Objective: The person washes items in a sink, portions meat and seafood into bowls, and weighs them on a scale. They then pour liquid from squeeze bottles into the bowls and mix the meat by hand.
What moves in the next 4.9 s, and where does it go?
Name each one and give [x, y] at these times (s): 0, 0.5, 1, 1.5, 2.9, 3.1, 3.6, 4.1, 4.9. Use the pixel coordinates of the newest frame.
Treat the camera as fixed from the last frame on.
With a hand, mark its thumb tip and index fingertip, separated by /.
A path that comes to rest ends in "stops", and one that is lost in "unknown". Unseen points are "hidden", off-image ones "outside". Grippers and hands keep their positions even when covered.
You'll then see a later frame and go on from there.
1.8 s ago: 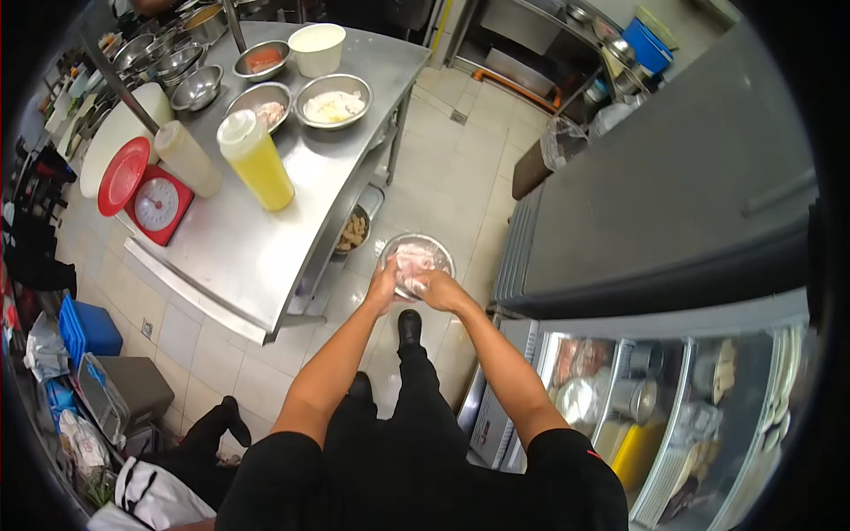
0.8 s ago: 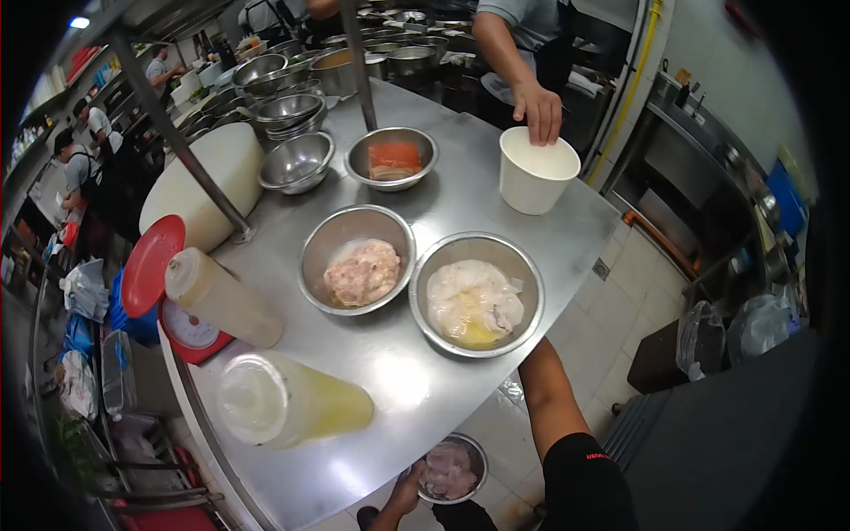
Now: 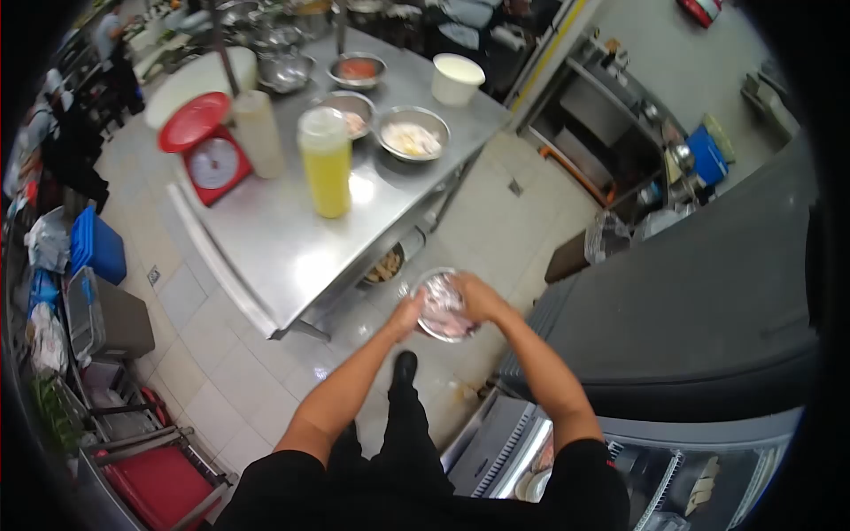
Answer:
steel bowl of pink raw meat slices: [446, 305] [440, 387] [444, 396] [432, 377] [314, 464] [295, 448] [280, 455] [263, 439] [231, 412]
left hand: [422, 289]/[431, 295] [414, 369]/[422, 361] [421, 380]/[424, 362] [405, 364]/[399, 339] [281, 435]/[311, 435] [261, 423]/[288, 418] [249, 445]/[253, 414] [230, 431]/[243, 411] [201, 406]/[218, 396]
right hand: [449, 310]/[446, 281] [432, 376]/[440, 359] [423, 389]/[438, 363] [430, 404]/[440, 357] [292, 471]/[281, 444] [297, 457]/[278, 435] [278, 478]/[277, 433] [274, 446]/[268, 412] [216, 432]/[209, 410]

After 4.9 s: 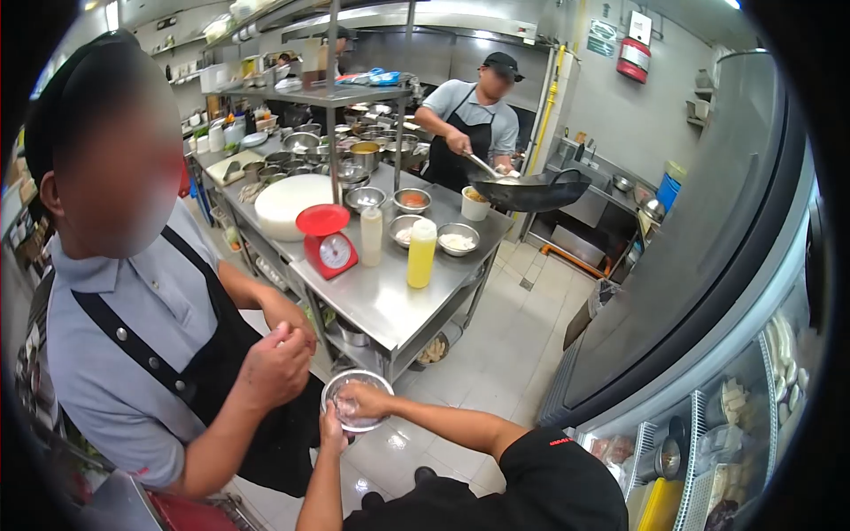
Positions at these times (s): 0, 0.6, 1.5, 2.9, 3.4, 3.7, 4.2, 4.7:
steel bowl of pink raw meat slices: [357, 401] [426, 496] [261, 528] [209, 495] [251, 515] [253, 517] [246, 513] [255, 514]
left hand: [330, 400]/[343, 395] [403, 484]/[416, 486] [244, 524]/[238, 509] [189, 499]/[188, 483] [228, 513]/[234, 500] [228, 514]/[234, 501] [221, 506]/[231, 494] [232, 504]/[240, 492]
right hand: [345, 414]/[339, 400] [405, 502]/[413, 480] outside/[243, 516] [222, 510]/[213, 481] [235, 524]/[236, 496] [239, 516]/[247, 500] [242, 530]/[230, 500] [240, 528]/[234, 501]

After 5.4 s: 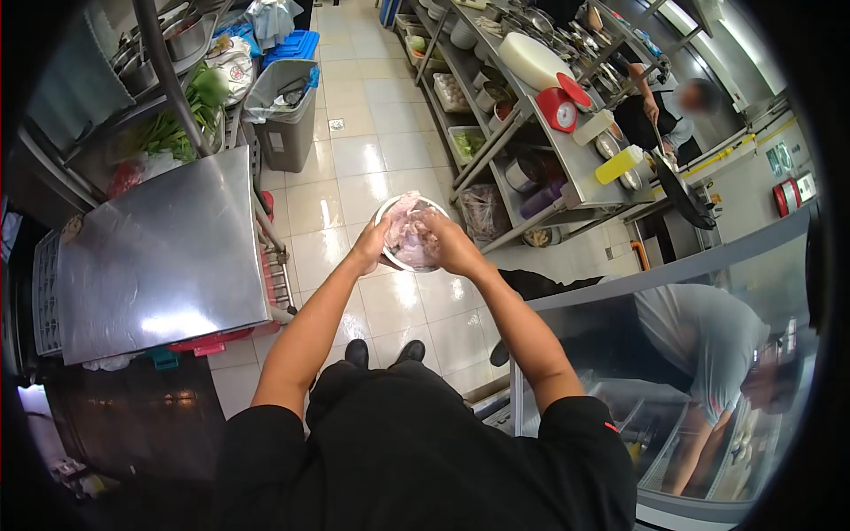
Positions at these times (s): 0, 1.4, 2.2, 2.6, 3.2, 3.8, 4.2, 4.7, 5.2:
steel bowl of pink raw meat slices: [413, 234] [414, 260] [423, 264] [429, 288] [464, 363] [500, 414] [543, 402] [579, 346] [627, 282]
left hand: [391, 214]/[405, 210] [399, 242]/[403, 245] [409, 253]/[408, 242] [414, 275]/[415, 269] [470, 357]/[471, 344] [507, 399]/[510, 392] [551, 398]/[557, 384] [592, 332]/[595, 322] [632, 266]/[629, 267]
right hand: [426, 243]/[417, 219] [413, 266]/[410, 242] [412, 279]/[430, 242] [438, 294]/[433, 278] [459, 373]/[468, 354] [503, 417]/[525, 410] [536, 405]/[550, 408] [582, 338]/[589, 332] [635, 277]/[639, 274]

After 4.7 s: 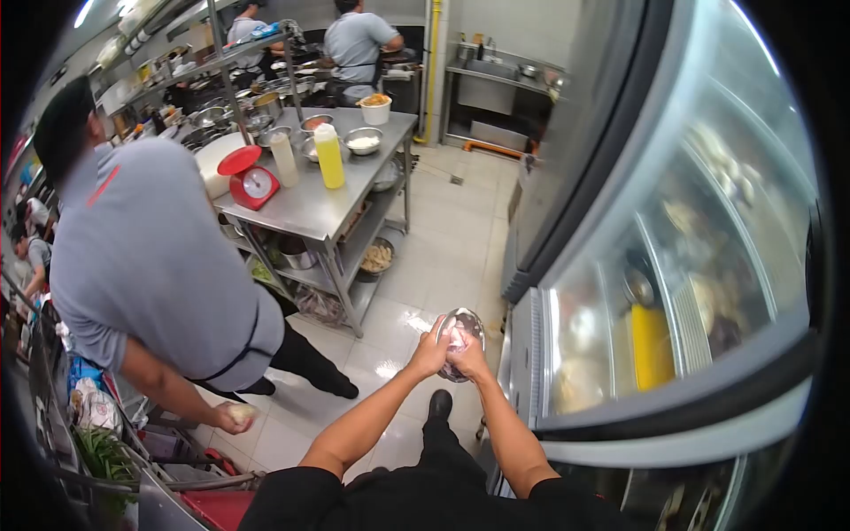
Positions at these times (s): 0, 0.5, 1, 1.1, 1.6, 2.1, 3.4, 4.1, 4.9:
steel bowl of pink raw meat slices: [460, 344] [448, 224] [427, 158] [425, 151] [427, 147] [406, 133] [370, 117] stops
steel bowl of white seafood pieces: [363, 141] [363, 141] [363, 141] [363, 141] [363, 141] [363, 141] [371, 142] [432, 174] [429, 194]
left hand: [446, 333]/[443, 315] [428, 214]/[432, 214] [409, 148]/[413, 151] [407, 142]/[412, 145] [410, 137]/[414, 140] [399, 122]/[402, 125] [373, 148]/[361, 147] [419, 166]/[419, 172] [413, 188]/[411, 196]
right hand: [443, 348]/[446, 331] [439, 220]/[442, 211] [429, 148]/[426, 138] [425, 140]/[423, 130] [426, 133]/[424, 132] [457, 128]/[455, 130] [382, 167]/[381, 170] [454, 154]/[450, 156] [433, 190]/[430, 184]

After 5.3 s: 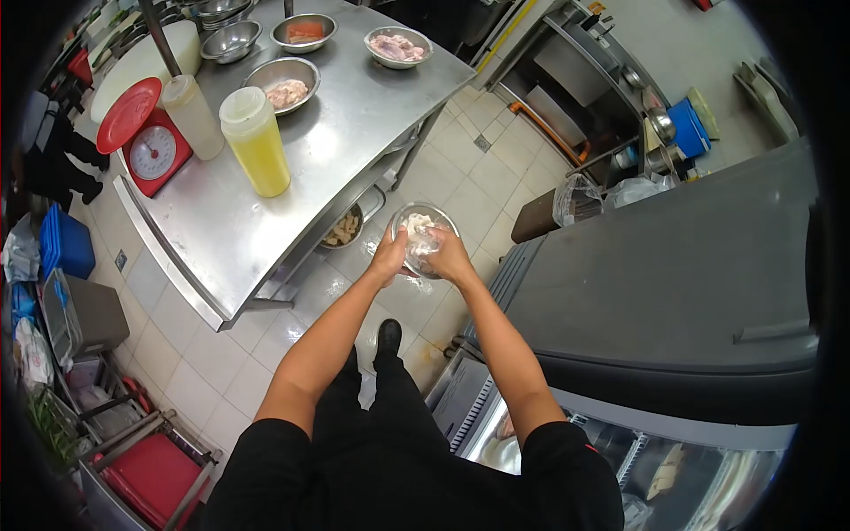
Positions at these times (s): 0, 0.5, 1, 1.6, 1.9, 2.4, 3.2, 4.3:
steel bowl of white seafood pieces: [424, 239] [441, 248] [447, 246] [449, 254] [459, 251] [431, 239] [410, 194] [385, 223]
left hand: [404, 226]/[400, 221] [428, 223]/[430, 226] [428, 228]/[428, 227] [429, 234]/[433, 235] [436, 235]/[437, 229] [405, 226]/[413, 230] [388, 194]/[389, 203] [353, 229]/[349, 226]
right hand: [431, 247]/[430, 228] [443, 266]/[435, 243] [454, 245]/[448, 227] [447, 247]/[448, 231] [440, 249]/[446, 230] [433, 245]/[431, 226] [420, 184]/[412, 178] [394, 138]/[394, 134]

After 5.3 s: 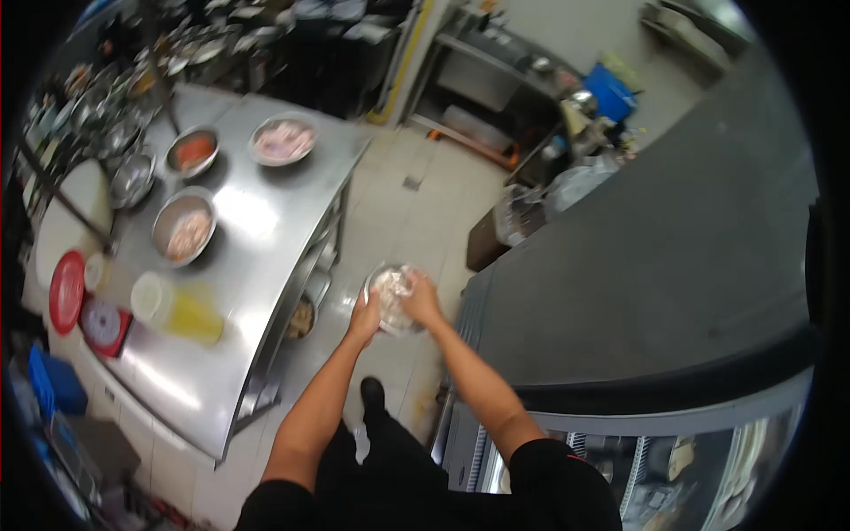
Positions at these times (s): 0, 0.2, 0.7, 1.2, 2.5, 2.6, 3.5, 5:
steel bowl of white seafood pieces: [396, 297] [405, 296] [423, 304] [428, 304] [379, 312] [381, 309] [395, 329] [341, 284]
left hand: [372, 288]/[374, 287] [385, 276]/[386, 279] [398, 282]/[403, 282] [399, 291]/[401, 287] [353, 300]/[358, 295] [350, 298]/[357, 295] [364, 309]/[375, 309] [314, 283]/[325, 285]
right hand: [393, 293]/[395, 276] [394, 307]/[390, 304] [410, 302]/[410, 288] [410, 294]/[414, 278] [377, 307]/[380, 292] [370, 309]/[371, 287] [386, 334]/[372, 314] [343, 236]/[336, 236]

